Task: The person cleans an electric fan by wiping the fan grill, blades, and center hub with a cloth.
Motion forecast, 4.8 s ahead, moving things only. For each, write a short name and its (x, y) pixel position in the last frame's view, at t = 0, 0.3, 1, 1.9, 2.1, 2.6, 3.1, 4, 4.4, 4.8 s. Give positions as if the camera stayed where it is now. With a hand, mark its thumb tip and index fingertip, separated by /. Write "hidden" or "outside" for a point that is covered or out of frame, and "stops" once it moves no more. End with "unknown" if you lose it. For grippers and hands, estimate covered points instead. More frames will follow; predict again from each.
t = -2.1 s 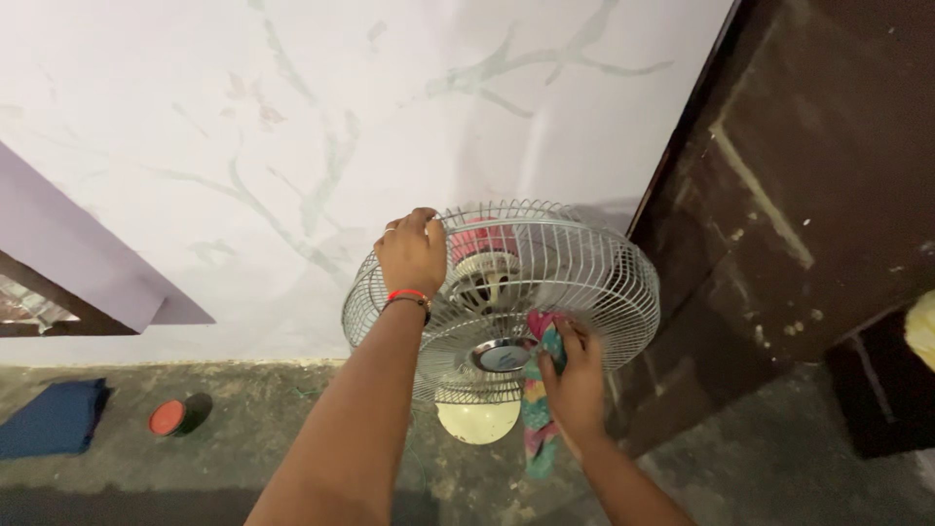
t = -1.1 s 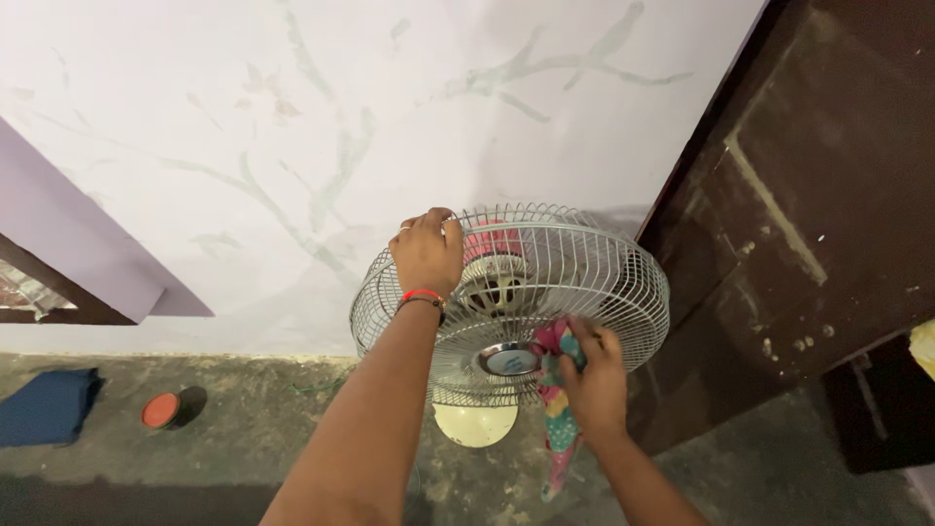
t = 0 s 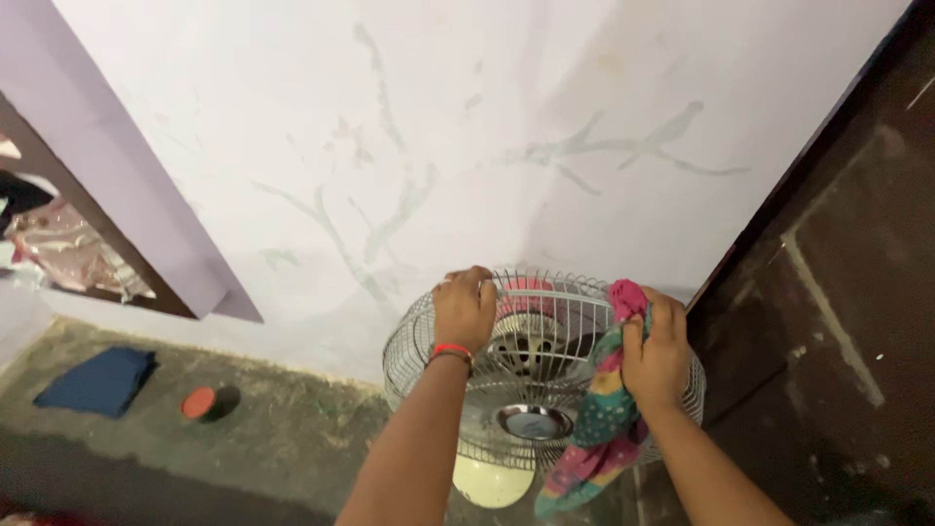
pink and teal patterned cloth: (603, 402) (601, 400) (567, 415) (581, 405) (580, 406) (579, 389) (576, 391) stops
pedestal fan with wire grill: (538, 373) (534, 373) (520, 360) (519, 360) stops
right hand: (635, 316)/(646, 289) (638, 315)/(647, 288) (603, 398)/(623, 376) (631, 369)/(643, 343) (630, 366)/(640, 344) (590, 282)/(588, 251) (558, 279)/(564, 260) stops

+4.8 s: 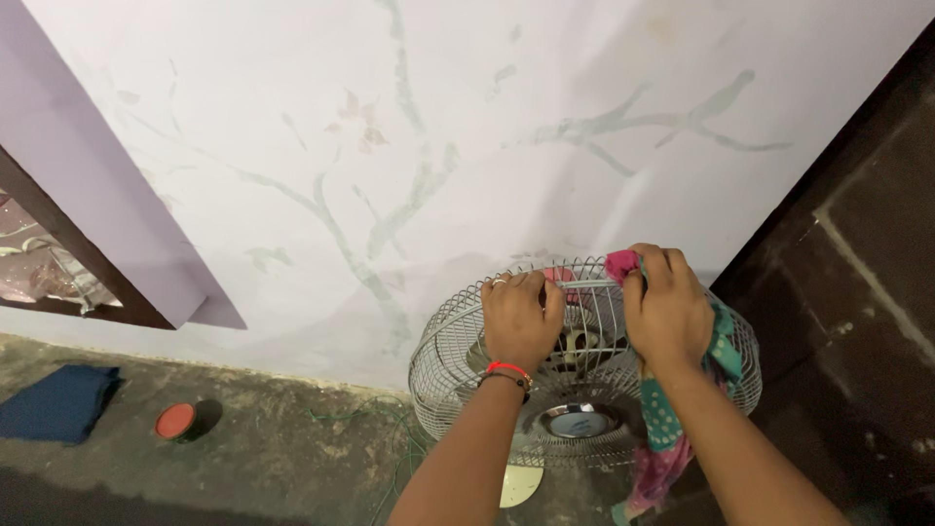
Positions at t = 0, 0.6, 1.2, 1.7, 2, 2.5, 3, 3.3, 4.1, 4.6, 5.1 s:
pink and teal patterned cloth: (660, 394) (691, 351) (682, 360) (691, 361) (693, 364) (684, 371) (639, 419) (597, 441) (666, 419) (658, 408) (678, 361)
pedestal fan with wire grill: (583, 365) (601, 355) (582, 370) (581, 388) (586, 390) (595, 394) (598, 402) (600, 402) (596, 402) (600, 398) (589, 375)
left hand: (551, 284)/(545, 293) (548, 276)/(541, 290) (543, 271)/(532, 298) (546, 250)/(535, 275) (542, 252)/(533, 274) (563, 279)/(538, 248) (566, 298)/(529, 252) (564, 300)/(530, 254) (557, 298)/(523, 255) (557, 296)/(532, 262) (546, 264)/(524, 280)
right hand: (635, 272)/(638, 251) (629, 324)/(626, 293) (707, 315)/(719, 291) (723, 299)/(732, 275) (727, 297)/(740, 275) (721, 282)/(738, 256) (668, 346)/(705, 334) (604, 404)/(610, 388) (693, 326)/(705, 307) (680, 336)/(694, 319) (724, 296)/(746, 278)

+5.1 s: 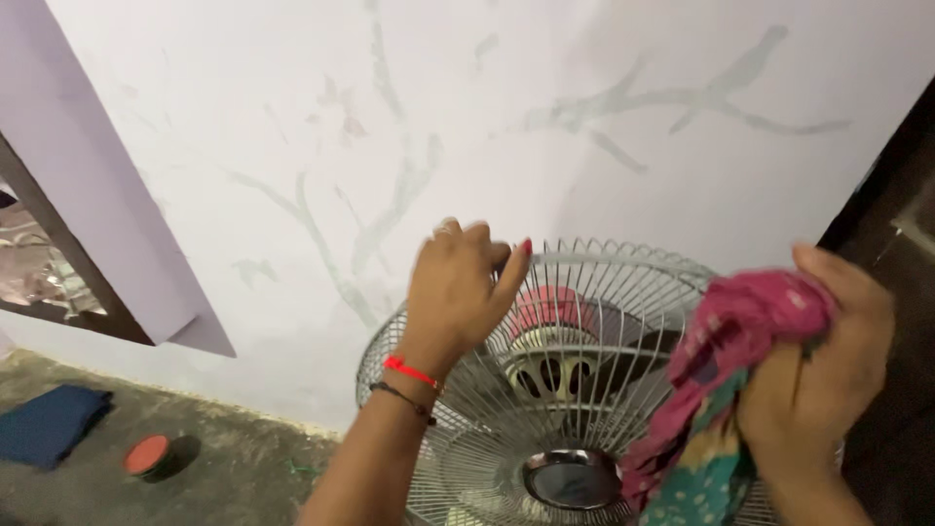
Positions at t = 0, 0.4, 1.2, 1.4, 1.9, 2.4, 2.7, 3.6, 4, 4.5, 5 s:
pink and teal patterned cloth: (713, 394) (653, 430) (700, 452) (700, 452) (685, 430) (680, 421) (677, 421) (649, 426) (647, 427) (641, 435) (646, 424)
pedestal fan with wire grill: (581, 406) (585, 398) (616, 429) (614, 428) (584, 399) (566, 373) (562, 374) (553, 367) stops
left hand: (528, 248)/(502, 272) (518, 249)/(508, 293) (532, 258)/(519, 301) stops
right hand: (786, 297)/(821, 269) (691, 328)/(689, 274) (729, 310)/(746, 274) (727, 336)/(748, 286) (717, 327)/(739, 273) (728, 341)/(746, 288) (729, 346)/(740, 295) (714, 370)/(749, 326) (711, 365)/(750, 326) (710, 367)/(745, 329) (705, 360)/(746, 321)

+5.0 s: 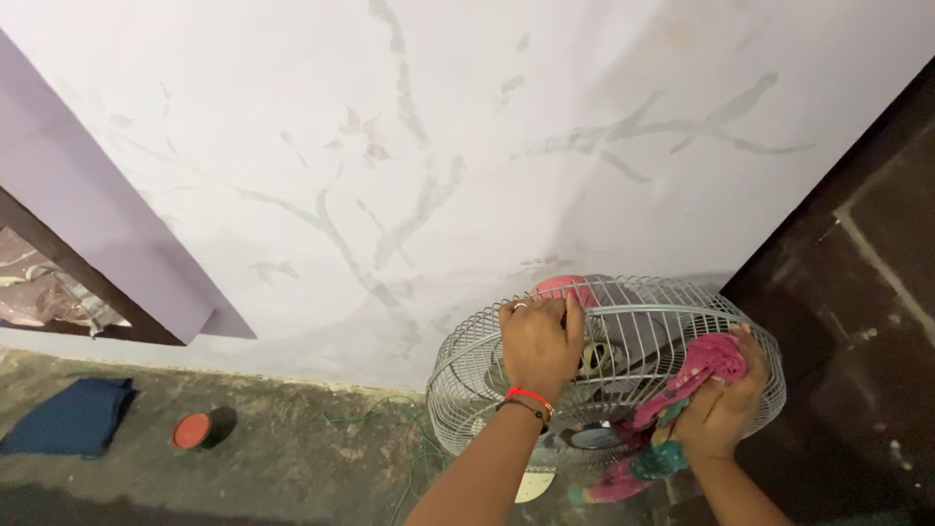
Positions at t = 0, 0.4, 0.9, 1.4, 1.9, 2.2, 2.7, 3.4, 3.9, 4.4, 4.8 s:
pink and teal patterned cloth: (672, 412) (674, 414) (687, 409) (686, 404) (668, 392) (677, 410) (673, 435) (669, 444) (669, 440) (681, 465) (683, 485)
pedestal fan with wire grill: (603, 378) (605, 380) (632, 388) (641, 386) (631, 392) (632, 400) (631, 420) (628, 428) (634, 424) (636, 432) (622, 450)
left hand: (573, 298)/(566, 325) (574, 297)/(567, 323) (580, 292)/(572, 321) (581, 283)/(565, 307) (570, 277)/(559, 304) (569, 277)/(554, 291) (564, 272)/(548, 279) (568, 311)/(554, 282) (583, 358)/(555, 329) (588, 427)/(595, 401) (554, 455)/(559, 432)
right hand: (713, 368)/(738, 334) (716, 370)/(739, 334) (722, 369)/(738, 339) (704, 377)/(730, 339) (695, 363)/(714, 338) (706, 370)/(731, 343) (703, 377)/(735, 361) (691, 377)/(721, 370) (692, 365)/(721, 360) (710, 383)/(726, 382) (721, 409)/(706, 396)

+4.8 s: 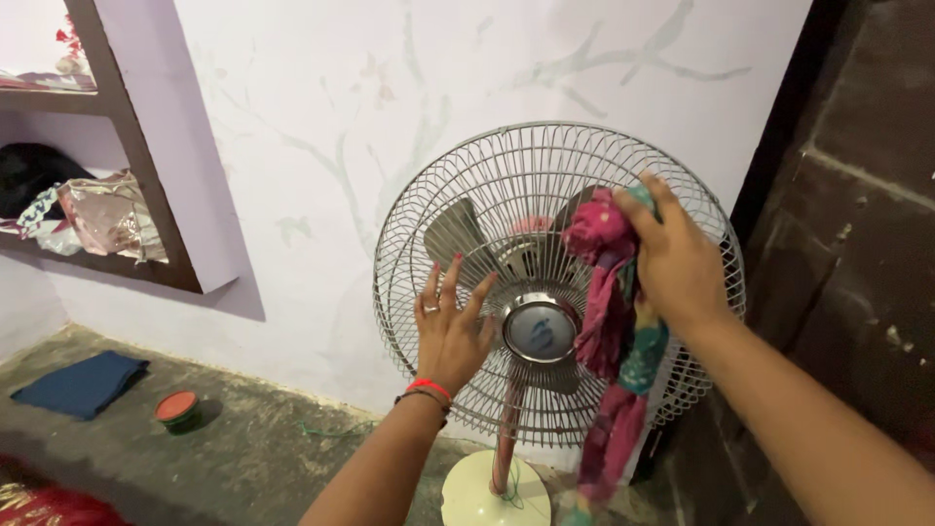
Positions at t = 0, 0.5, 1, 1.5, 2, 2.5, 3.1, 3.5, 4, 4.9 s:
pink and teal patterned cloth: (614, 329) (648, 420) (696, 324) (671, 320) (624, 320) (637, 394) (614, 395) (658, 408) (669, 395) (693, 395)
pedestal fan with wire grill: (552, 292) (565, 281) (556, 273) (560, 261) (557, 256) (552, 261) stops
left hand: (491, 319)/(492, 276) (510, 274)/(505, 226) (518, 148)/(478, 114) (511, 162)/(491, 149) (498, 171)/(486, 145) (500, 169)/(484, 145) (499, 171)/(484, 143) (502, 172)/(487, 144) stops
right hand: (647, 231)/(620, 196) (666, 354)/(620, 318) (718, 200)/(715, 161) (699, 221)/(708, 185) (611, 275)/(643, 242) (660, 354)/(628, 316) (611, 345)/(600, 313) (658, 352)/(639, 325) (655, 337)/(660, 299) (696, 341)/(674, 295)

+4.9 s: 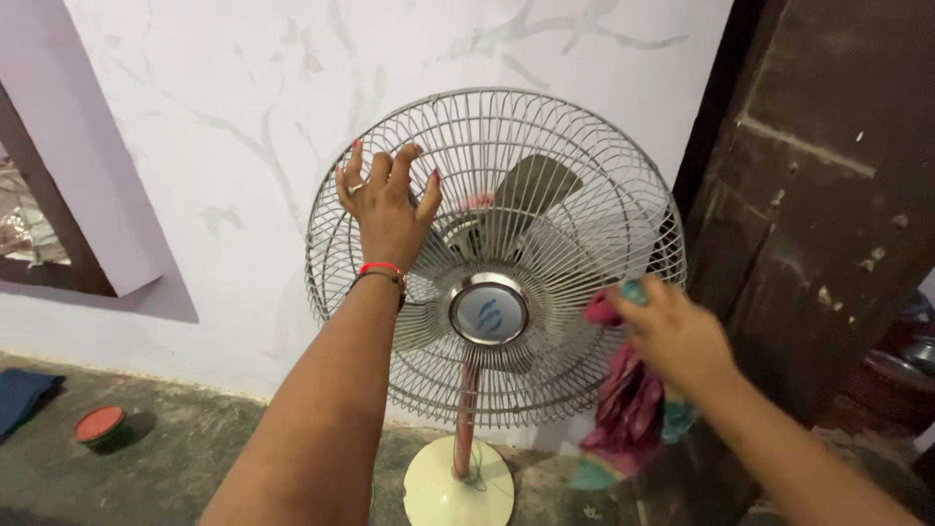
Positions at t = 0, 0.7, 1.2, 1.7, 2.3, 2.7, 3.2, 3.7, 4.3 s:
pink and teal patterned cloth: (631, 387) (557, 402) (555, 421) (553, 409) (580, 315) (579, 332) (539, 385) (623, 371) (556, 365)
right hand: (631, 334)/(608, 290) (541, 340)/(529, 306) (543, 353)/(518, 326) (549, 358)/(526, 321) (609, 225)/(626, 198) (603, 246)/(621, 224) (548, 350)/(522, 317) (625, 318)/(630, 281) (565, 312)/(576, 291)

